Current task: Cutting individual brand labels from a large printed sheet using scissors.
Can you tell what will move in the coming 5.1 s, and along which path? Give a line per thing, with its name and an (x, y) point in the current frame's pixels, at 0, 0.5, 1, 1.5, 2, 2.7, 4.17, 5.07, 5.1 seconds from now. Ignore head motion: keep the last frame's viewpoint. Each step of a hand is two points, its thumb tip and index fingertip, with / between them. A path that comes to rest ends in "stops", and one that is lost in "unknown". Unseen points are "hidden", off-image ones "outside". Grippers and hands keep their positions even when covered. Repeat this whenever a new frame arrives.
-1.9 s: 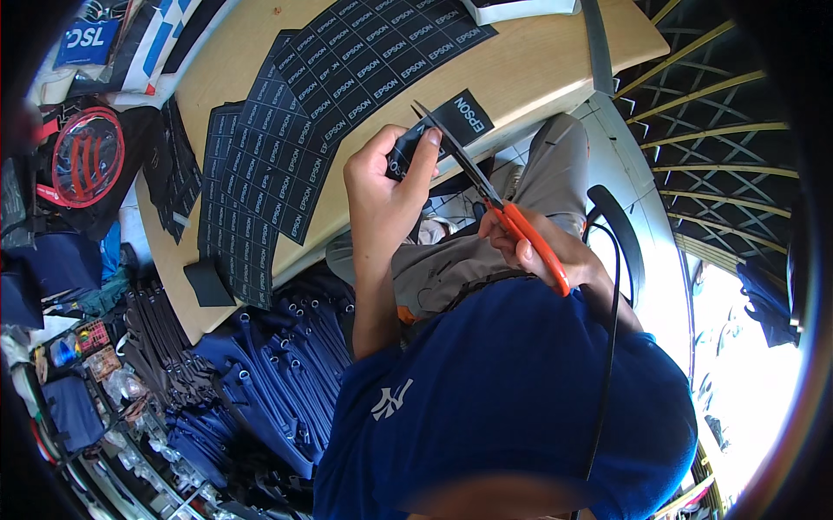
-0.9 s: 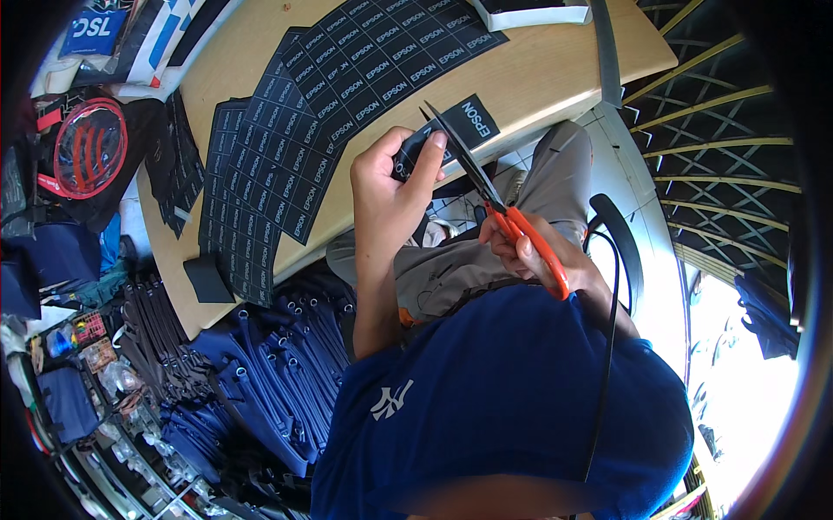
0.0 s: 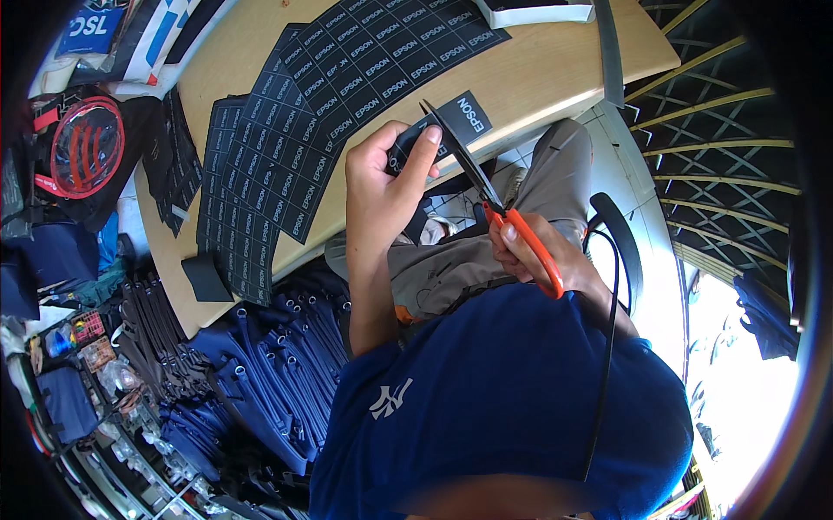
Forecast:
orange-handled scissors: (498, 208) (496, 202) (488, 191) (502, 164) (500, 134) (494, 132) (486, 218) (489, 224) (489, 224)
strip of black EPSON labels: (423, 140) (420, 135) (404, 125) (426, 153) (428, 193) (394, 151) (408, 163) stops
left hand: (437, 131)/(432, 155) (434, 125)/(429, 149) (422, 115)/(420, 136) (423, 153)/(431, 157) (430, 195)/(433, 188) (388, 160)/(391, 169) (410, 155)/(405, 176) stops
right hand: (504, 222)/(506, 259) (498, 219)/(509, 254) (488, 211)/(509, 246) (497, 216)/(483, 201) (457, 180)/(462, 172) (464, 186)/(472, 173) (524, 282)/(490, 261) (519, 281)/(481, 256) (519, 281)/(481, 255)

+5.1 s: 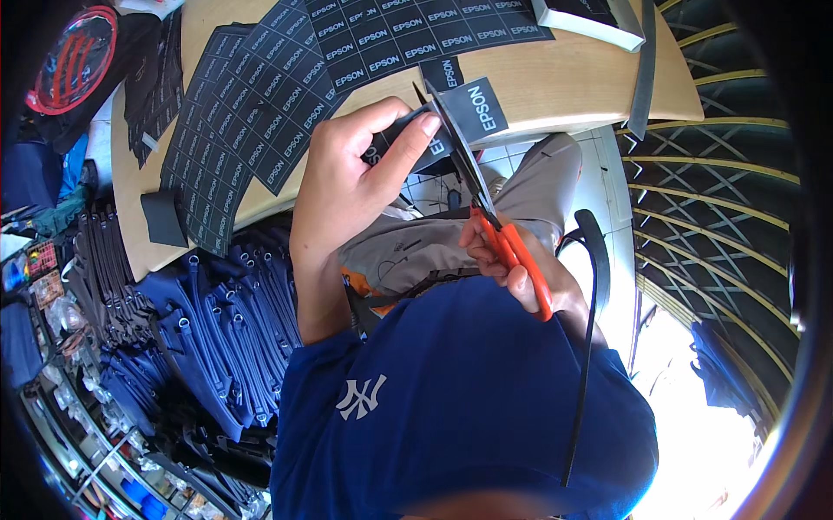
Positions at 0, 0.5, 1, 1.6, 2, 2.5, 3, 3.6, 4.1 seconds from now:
orange-handled scissors: (489, 214) (487, 213) (485, 214) (483, 208) (475, 177) (510, 159) (505, 129) (485, 151) (482, 215)
strip of black EPSON labels: (427, 133) (425, 131) (425, 130) (420, 123) (398, 96) (401, 130) (414, 164) (382, 124) (363, 104)
single black EPSON label: hidden hidden hidden (466, 101) (439, 72) stops
left hand: (434, 124)/(419, 141) (430, 125)/(418, 139) (430, 122)/(416, 142) (428, 108)/(414, 135) (417, 78)/(409, 106) (398, 119)/(409, 116) (415, 175)/(411, 156) (377, 128)/(374, 128) (360, 104)/(357, 103)
right hand: (515, 281)/(469, 245) (486, 243)/(483, 260) (483, 244)/(488, 265) (481, 230)/(490, 263) (477, 201)/(492, 240) (503, 208)/(473, 193) (453, 173)/(455, 164) (462, 207)/(461, 185) (492, 277)/(470, 238)

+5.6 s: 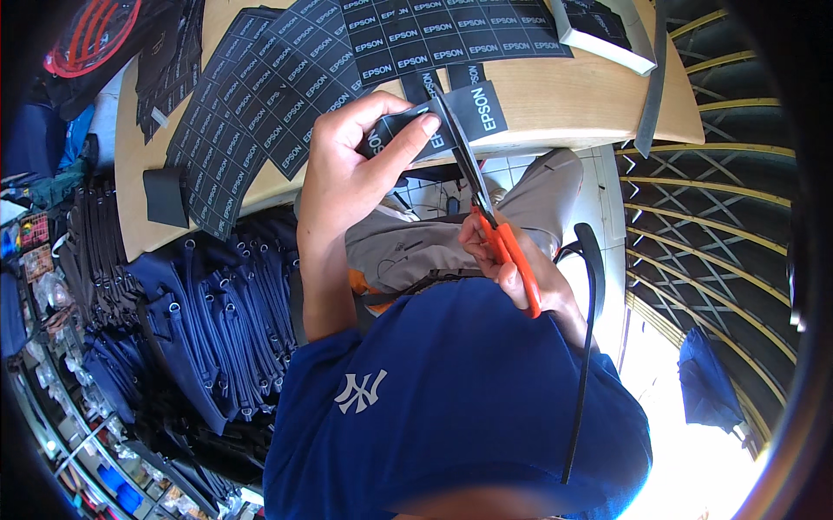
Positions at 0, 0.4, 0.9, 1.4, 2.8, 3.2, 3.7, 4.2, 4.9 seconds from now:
orange-handled scissors: (487, 209) (488, 210) (486, 210) (486, 213) (480, 187) (471, 149) (525, 146) (534, 142) (546, 162)
strip of black EPSON labels: (427, 127) (429, 127) (430, 128) (429, 127) (408, 105) (398, 73) (429, 145) (452, 165) (433, 85)
single black EPSON label: hidden hidden hidden (483, 112) (452, 86) (436, 43) stops
left hand: (431, 123)/(423, 126) (436, 125)/(426, 130) (438, 125)/(427, 131) (440, 125)/(430, 132) (429, 99)/(424, 102) (418, 67)/(414, 73) (432, 142)/(433, 135) (449, 167)/(443, 153) (418, 102)/(414, 88)
right hand: (505, 276)/(467, 242) (506, 273)/(469, 242) (496, 257)/(475, 254) (485, 242)/(482, 263) (477, 214)/(488, 246) (474, 167)/(486, 214) (508, 197)/(489, 192) (484, 180)/(497, 177) (523, 202)/(506, 190)

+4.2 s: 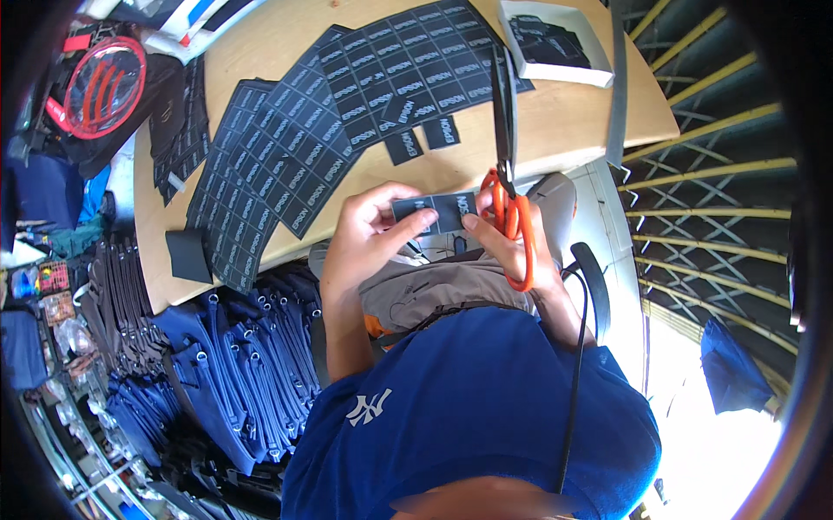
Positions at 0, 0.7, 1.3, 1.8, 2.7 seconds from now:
orange-handled scissors: (505, 179) (518, 195) (473, 239) (467, 229) (466, 230)
strip of black EPSON labels: (435, 213) (410, 143) (417, 141) (430, 156) (428, 157)
left hand: (432, 215)/(426, 203) (398, 161)/(394, 148) (404, 153)/(401, 155) (419, 169)/(412, 173) (417, 171)/(410, 177)
right hand: (465, 221)/(476, 217) (500, 236)/(488, 226) (472, 283)/(464, 264) (470, 270)/(457, 258) (477, 267)/(456, 263)

